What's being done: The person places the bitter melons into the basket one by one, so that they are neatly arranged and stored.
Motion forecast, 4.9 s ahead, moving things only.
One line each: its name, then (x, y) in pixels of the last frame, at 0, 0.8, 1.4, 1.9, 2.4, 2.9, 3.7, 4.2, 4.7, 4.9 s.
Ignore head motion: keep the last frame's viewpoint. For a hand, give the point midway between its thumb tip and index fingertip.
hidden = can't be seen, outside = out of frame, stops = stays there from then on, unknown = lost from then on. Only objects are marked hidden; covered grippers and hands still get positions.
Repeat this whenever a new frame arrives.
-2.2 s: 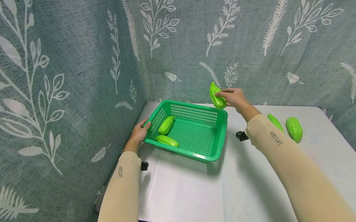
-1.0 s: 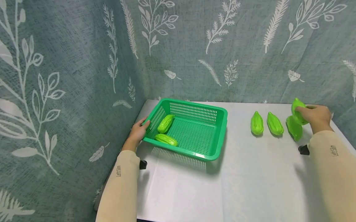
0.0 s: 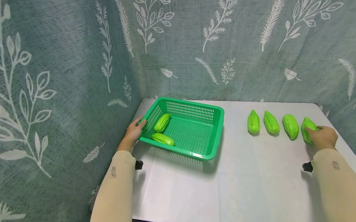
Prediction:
small green bitter melon: (163, 139) (163, 139) (163, 139) (163, 139) (163, 139) (163, 139) (165, 134) (177, 119) (205, 93) (220, 90)
right hand: (308, 128) (306, 111) (239, 81) (185, 101) (165, 123) (164, 134) (167, 135) (178, 121) (203, 97) (217, 94)

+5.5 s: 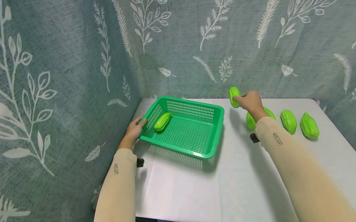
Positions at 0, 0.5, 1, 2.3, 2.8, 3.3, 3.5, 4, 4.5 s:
small green bitter melon: (235, 97) (234, 112) (234, 117) stops
right hand: (231, 100) (230, 116) (229, 121) (218, 94) (190, 92) (170, 105) (166, 109) (160, 119) (156, 124)

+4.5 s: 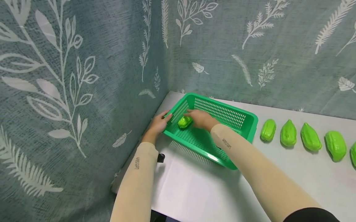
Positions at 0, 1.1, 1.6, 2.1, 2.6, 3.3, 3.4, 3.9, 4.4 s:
blunt green bitter melon: (186, 121) (187, 120) (194, 101) (229, 81) (271, 89) (340, 123) (352, 129) outside outside
right hand: (182, 121) (184, 118) (191, 103) (222, 82) (266, 87) (335, 121) (349, 126) outside outside

